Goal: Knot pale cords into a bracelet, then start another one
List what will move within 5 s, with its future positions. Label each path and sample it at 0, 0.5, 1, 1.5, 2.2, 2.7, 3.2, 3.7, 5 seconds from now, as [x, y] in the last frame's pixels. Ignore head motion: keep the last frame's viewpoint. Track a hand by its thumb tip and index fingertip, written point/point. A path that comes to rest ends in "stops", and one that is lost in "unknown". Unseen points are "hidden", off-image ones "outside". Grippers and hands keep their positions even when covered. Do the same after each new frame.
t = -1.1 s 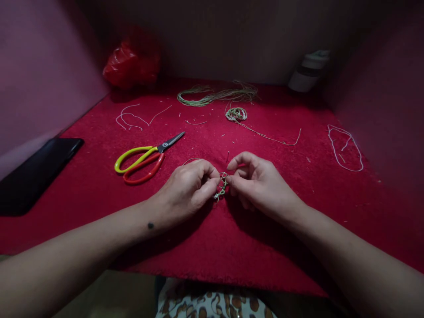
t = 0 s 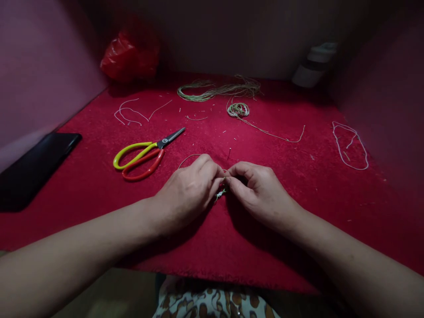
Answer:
pale green and white knotted cord bracelet: [221, 191] [224, 191] [220, 188] [220, 188] [221, 190] [222, 190] [221, 197] [216, 199] [219, 190]
left hand: [220, 180]/[217, 181] [221, 182]/[219, 182] [221, 180]/[222, 186] [220, 178]/[222, 186] [211, 184]/[210, 187] [214, 187]/[209, 195] [216, 166]/[209, 177] [215, 169]/[202, 180] [227, 185]/[225, 182]
right hand: [229, 179]/[224, 185] [227, 180]/[226, 187] [234, 182]/[228, 184] [232, 180]/[229, 187] [235, 183]/[237, 185] [234, 175]/[237, 177] [234, 177]/[236, 180] [227, 185]/[233, 185] [230, 170]/[236, 174]

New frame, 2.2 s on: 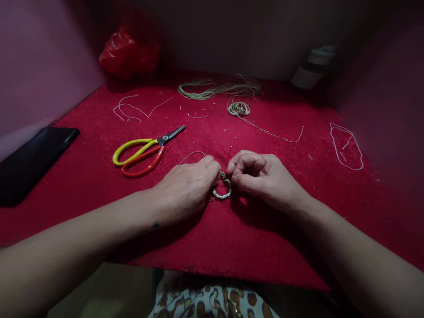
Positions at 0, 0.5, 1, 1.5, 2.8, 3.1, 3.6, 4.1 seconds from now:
pale green and white knotted cord bracelet: [222, 187] [223, 186] [223, 193] [217, 195] [220, 187] [216, 189] [216, 175] [225, 190]
left hand: [211, 181]/[211, 184] [215, 184]/[210, 192] [218, 162]/[212, 173] [216, 166]/[204, 177] [228, 182]/[226, 179] [226, 173]/[225, 176] [212, 154]/[217, 149] [219, 177]/[223, 183]
right hand: [236, 180]/[238, 182] [236, 172]/[238, 173] [236, 174]/[237, 176] [229, 181]/[234, 182] [231, 167]/[237, 172] [226, 176]/[223, 171] [233, 173]/[234, 177] [228, 175]/[232, 177]

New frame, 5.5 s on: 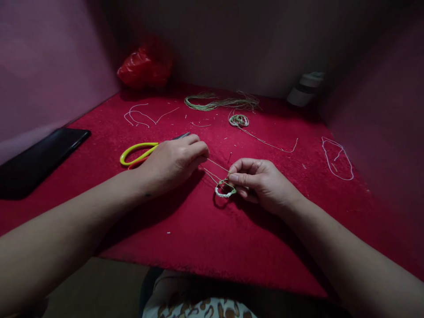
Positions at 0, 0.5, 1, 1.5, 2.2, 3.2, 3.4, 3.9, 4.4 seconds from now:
pale green and white knotted cord bracelet: [225, 189] [227, 180] [225, 189] [229, 190] [224, 192] [222, 190] [222, 191] [219, 185] [224, 183]
left hand: [206, 159]/[206, 163] [187, 137]/[191, 129] [223, 172]/[224, 178] [222, 184]/[223, 187] [225, 183]/[226, 180] [225, 181]/[225, 188] [224, 182]/[226, 187] [209, 179]/[209, 187] [215, 181]/[215, 188]
right hand: [228, 175]/[231, 178] [233, 169]/[237, 169] [229, 174]/[233, 175] [232, 181]/[238, 178] [232, 184]/[235, 180] [232, 178]/[233, 185] [232, 179]/[233, 180] [229, 177]/[236, 176] [234, 172]/[244, 170]

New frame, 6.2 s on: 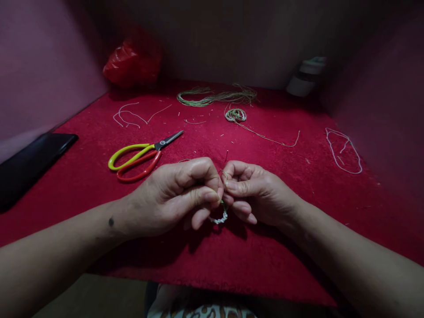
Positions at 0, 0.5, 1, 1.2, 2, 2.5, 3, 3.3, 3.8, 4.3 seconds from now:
pale green and white knotted cord bracelet: [219, 214] [222, 205] [219, 215] [219, 211] [219, 181] [223, 183] [220, 190] stops
left hand: [222, 193]/[215, 201] [223, 191]/[218, 200] [224, 199]/[215, 207] [224, 191]/[215, 199] [219, 163]/[213, 170] [225, 178]/[219, 176] [226, 174]/[221, 178] [223, 167]/[219, 171] [221, 163]/[216, 166] [220, 161]/[214, 163]
right hand: [226, 185]/[232, 186] [228, 181]/[234, 181] [218, 192]/[229, 191] [221, 186]/[230, 185] [226, 169]/[221, 167] [225, 165]/[221, 168] [219, 174]/[220, 159] [218, 178]/[224, 168] [219, 182]/[222, 182] [220, 176]/[223, 184]

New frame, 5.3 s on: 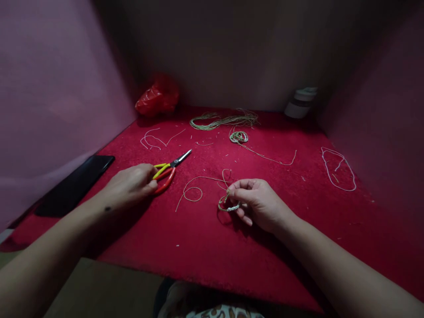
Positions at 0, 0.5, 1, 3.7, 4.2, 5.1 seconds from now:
pale green and white knotted cord bracelet: [229, 202] [231, 196] [231, 199] [234, 225] [236, 235] [240, 246]
scissors with yellow and red handles: [167, 170] [176, 184] [189, 204] hidden hidden [192, 221]
right hand: [228, 194]/[232, 197] [232, 187]/[234, 192] [231, 190]/[231, 193] [237, 220]/[230, 216] [242, 229]/[231, 224] [246, 237]/[236, 235]

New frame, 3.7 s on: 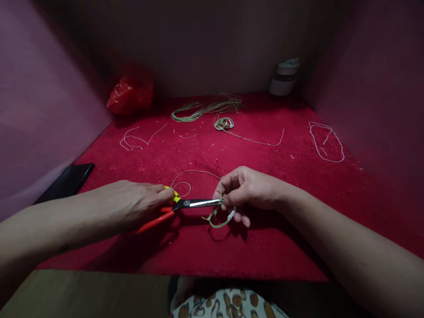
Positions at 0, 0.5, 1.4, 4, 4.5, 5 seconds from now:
pale green and white knotted cord bracelet: [221, 215] [225, 224] [230, 234] [216, 188] stops
scissors with yellow and red handles: hidden hidden [180, 218] hidden [172, 151] [165, 152]
right hand: [224, 208]/[218, 206] [230, 216]/[220, 213] [235, 224]/[225, 224] [222, 187]/[213, 177] [220, 182]/[216, 176] [217, 182]/[215, 176]

